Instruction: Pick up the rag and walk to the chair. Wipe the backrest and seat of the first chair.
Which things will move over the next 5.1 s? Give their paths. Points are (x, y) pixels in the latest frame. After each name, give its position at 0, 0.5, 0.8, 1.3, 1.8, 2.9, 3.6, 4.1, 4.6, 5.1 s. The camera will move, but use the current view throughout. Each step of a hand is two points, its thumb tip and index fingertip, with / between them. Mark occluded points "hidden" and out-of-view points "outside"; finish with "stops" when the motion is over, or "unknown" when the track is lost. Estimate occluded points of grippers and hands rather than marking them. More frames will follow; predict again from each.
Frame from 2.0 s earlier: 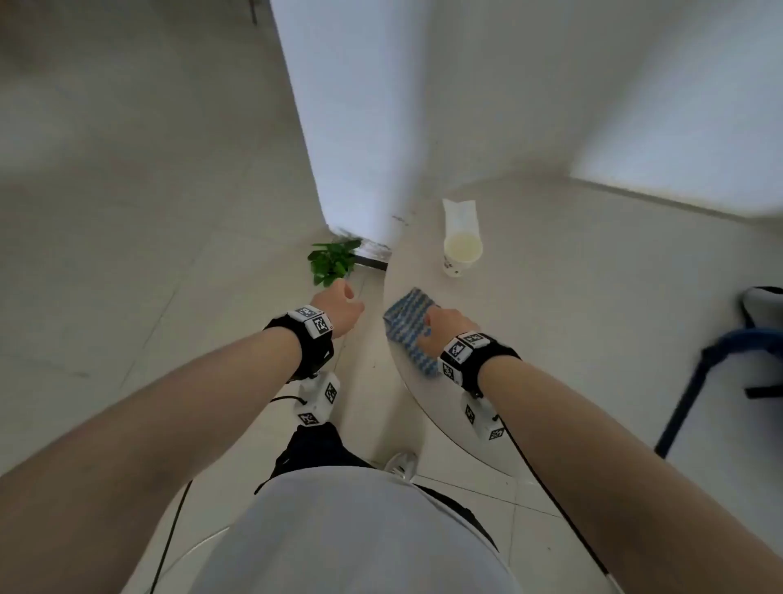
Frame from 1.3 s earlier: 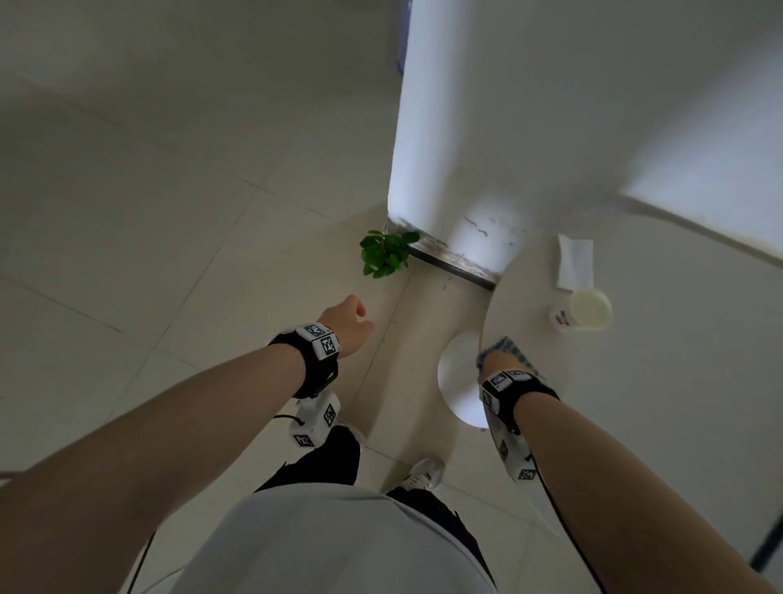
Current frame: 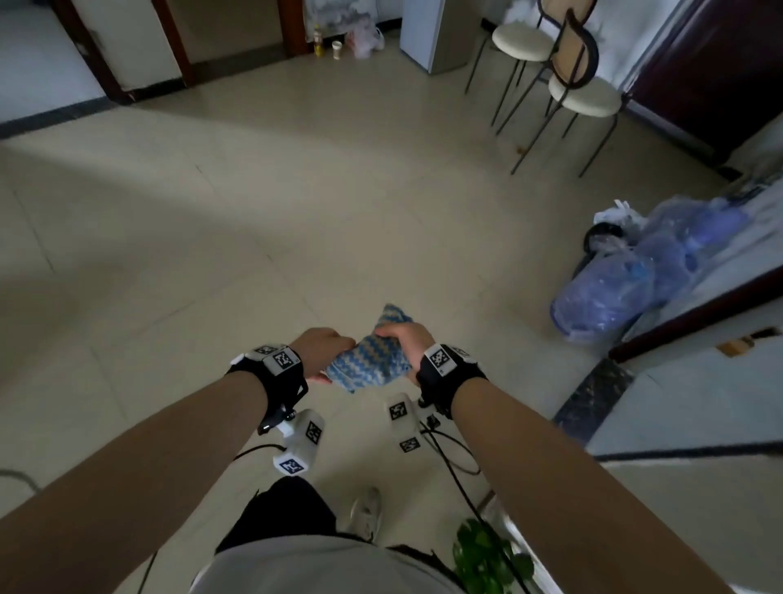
blue and grey striped rag: (371, 358) (401, 184) (438, 150) (489, 61) (538, 29) (587, 11) (609, 5) (586, 18) (573, 12) (569, 8)
left hand: (354, 343)/(347, 351) (388, 170)/(381, 191) (424, 128)/(420, 138) (474, 51)/(473, 53) (524, 25)/(519, 30) (574, 10)/(571, 12) (585, 8)/(584, 9) (570, 19)/(561, 28) (560, 26)/(562, 31) (559, 27)/(563, 32)
right hand: (369, 332)/(372, 338) (404, 168)/(410, 182) (448, 143)/(452, 158) (502, 50)/(503, 64) (552, 19)/(549, 29) (596, 8)/(593, 11) outside/(611, 2) (583, 17)/(585, 23) (575, 16)/(569, 15) (570, 6)/(568, 12)

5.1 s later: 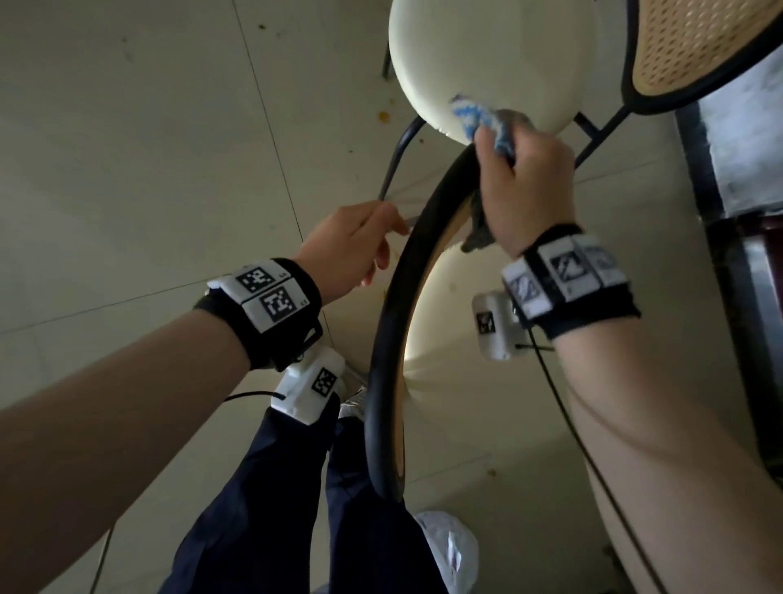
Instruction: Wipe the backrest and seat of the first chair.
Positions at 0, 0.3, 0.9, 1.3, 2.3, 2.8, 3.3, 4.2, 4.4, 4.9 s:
blue and grey striped rag: (485, 135) (408, 261) (506, 118) (480, 157) (482, 215) (521, 166) (511, 186) (521, 156) (498, 185) (502, 177)
left hand: (392, 207)/(407, 237) (357, 189)/(371, 200) (399, 190)/(407, 203) (469, 167)/(448, 183) (473, 169)/(446, 190) (473, 167)/(449, 190) stops
right hand: (490, 122)/(477, 146) (395, 301)/(378, 283) (509, 98)/(518, 139) (475, 170)/(457, 162) (452, 243)/(446, 249) (503, 181)/(494, 177) (513, 180)/(507, 179) (532, 146)/(510, 154) (519, 168)/(495, 179) (515, 152)/(496, 162)

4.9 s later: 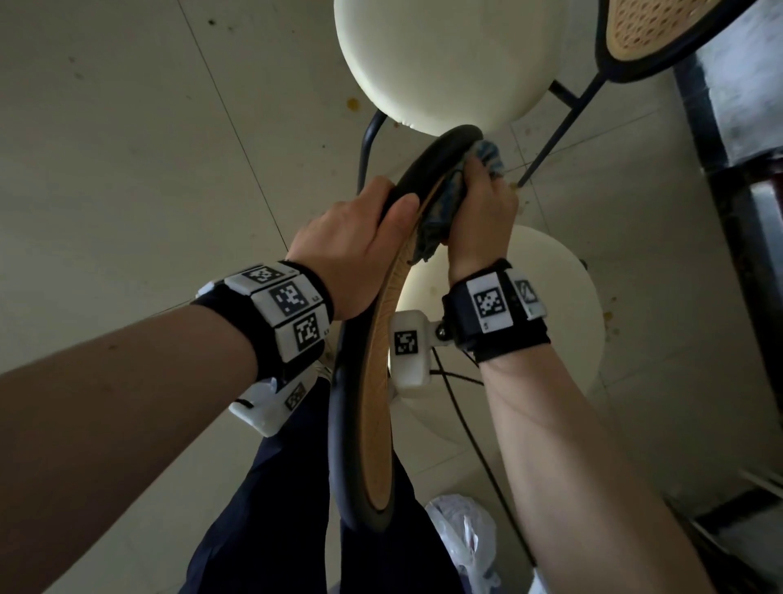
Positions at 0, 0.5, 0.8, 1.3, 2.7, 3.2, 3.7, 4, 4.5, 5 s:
blue and grey striped rag: (455, 190) (423, 239) (458, 186) (421, 257) (426, 231) (416, 264) (418, 266) (430, 227) (444, 201) (407, 299)
right hand: (467, 160)/(445, 175) (426, 228)/(406, 239) (474, 164)/(449, 176) (429, 244)/(417, 249) (430, 222)/(409, 235) (430, 245)/(417, 255) (428, 242)/(414, 256) (445, 204)/(427, 222) (451, 189)/(435, 188) (406, 281)/(400, 283)

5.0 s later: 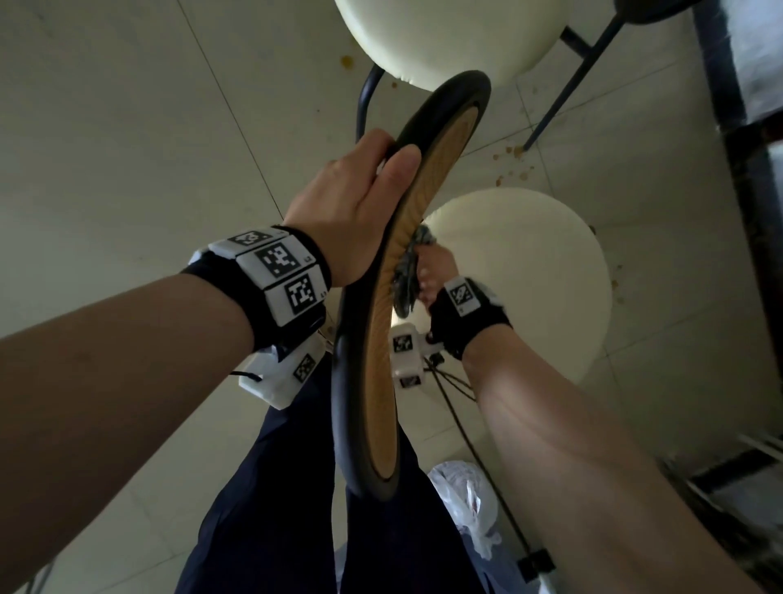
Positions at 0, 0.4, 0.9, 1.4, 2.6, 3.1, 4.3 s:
blue and grey striped rag: (410, 269) (403, 304) (423, 211) (418, 214) (444, 131) (397, 179) (348, 309)
left hand: (409, 141)/(402, 172) (409, 142)/(400, 174) (412, 141)/(401, 175) (407, 142)/(397, 175) (398, 136)/(391, 185) (349, 181)/(360, 201) (346, 217)/(357, 215)
right hand: (409, 251)/(403, 252) (402, 282)/(397, 284) (431, 185)/(411, 194) (406, 234)/(392, 224) (443, 149)/(429, 151) (405, 191)/(395, 192) (359, 323)/(339, 302)

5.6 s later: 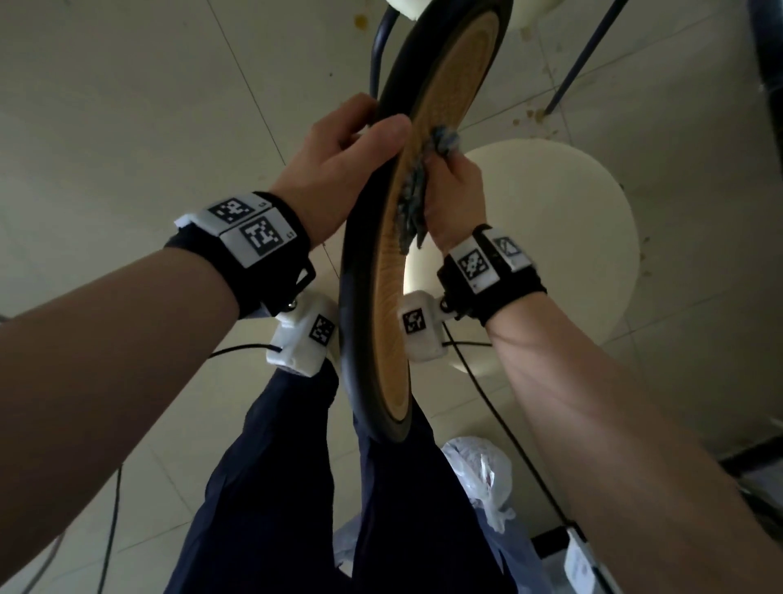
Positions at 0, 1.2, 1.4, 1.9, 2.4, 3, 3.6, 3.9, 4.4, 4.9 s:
blue and grey striped rag: (421, 181) (398, 368) (405, 404) (395, 252) (413, 269) (400, 259) (409, 318) (401, 334) (336, 389) (334, 372)
left hand: (407, 111)/(411, 125) (370, 282)/(372, 303) (374, 290)/(376, 305) (372, 283)/(372, 308) (377, 291)/(375, 316) (374, 287)/(378, 316) (367, 293)/(372, 312) (358, 273)/(370, 323) (319, 304)/(319, 335) (318, 293)/(319, 307)
right hand: (429, 160)/(414, 176) (397, 365)/(374, 344) (412, 401)/(395, 404) (394, 262)/(377, 259) (411, 266)/(404, 262) (402, 233)/(384, 227) (409, 306)/(397, 320) (396, 318)/(385, 333) (342, 387)/(328, 348) (329, 361)/(327, 333)

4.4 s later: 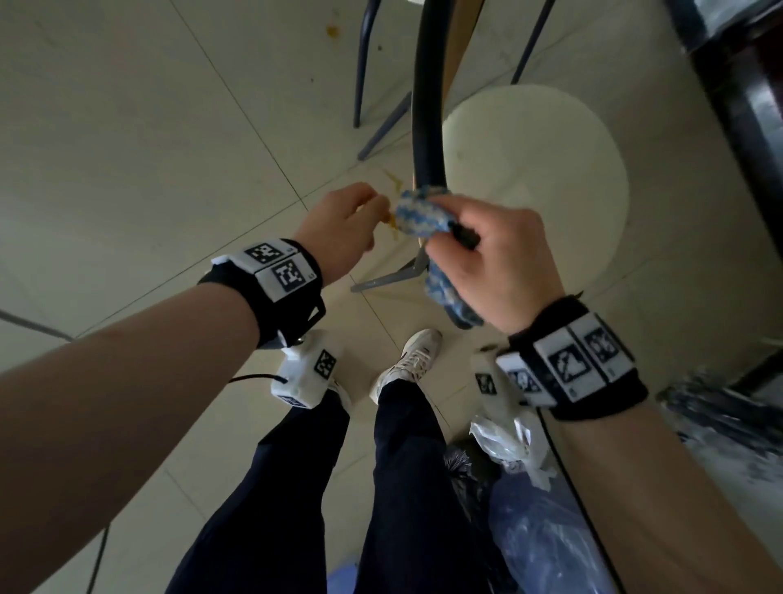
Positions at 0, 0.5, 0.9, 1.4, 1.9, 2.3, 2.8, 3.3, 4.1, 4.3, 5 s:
blue and grey striped rag: (429, 235) (425, 219) (438, 305) (438, 266) (460, 321) (450, 329) (472, 323) (463, 207) (448, 233) (462, 200) (446, 230)
left hand: (383, 196)/(389, 222) (380, 189)/(385, 199) (407, 180)/(412, 212) (431, 176)/(425, 214) (438, 180)/(437, 230) (433, 179)/(438, 228) (428, 178)/(439, 226) (429, 151)/(444, 188) (441, 150)/(434, 188) (442, 147)/(435, 178) (427, 155)/(428, 189)
right hand: (437, 225)/(417, 199) (425, 200)/(412, 188) (430, 313)/(430, 300) (443, 274)/(445, 248) (466, 334)/(463, 312) (464, 337)/(456, 319) (479, 322)/(471, 310) (478, 219)/(455, 201) (454, 226)/(441, 240) (464, 172)/(441, 179) (445, 215)/(444, 230)

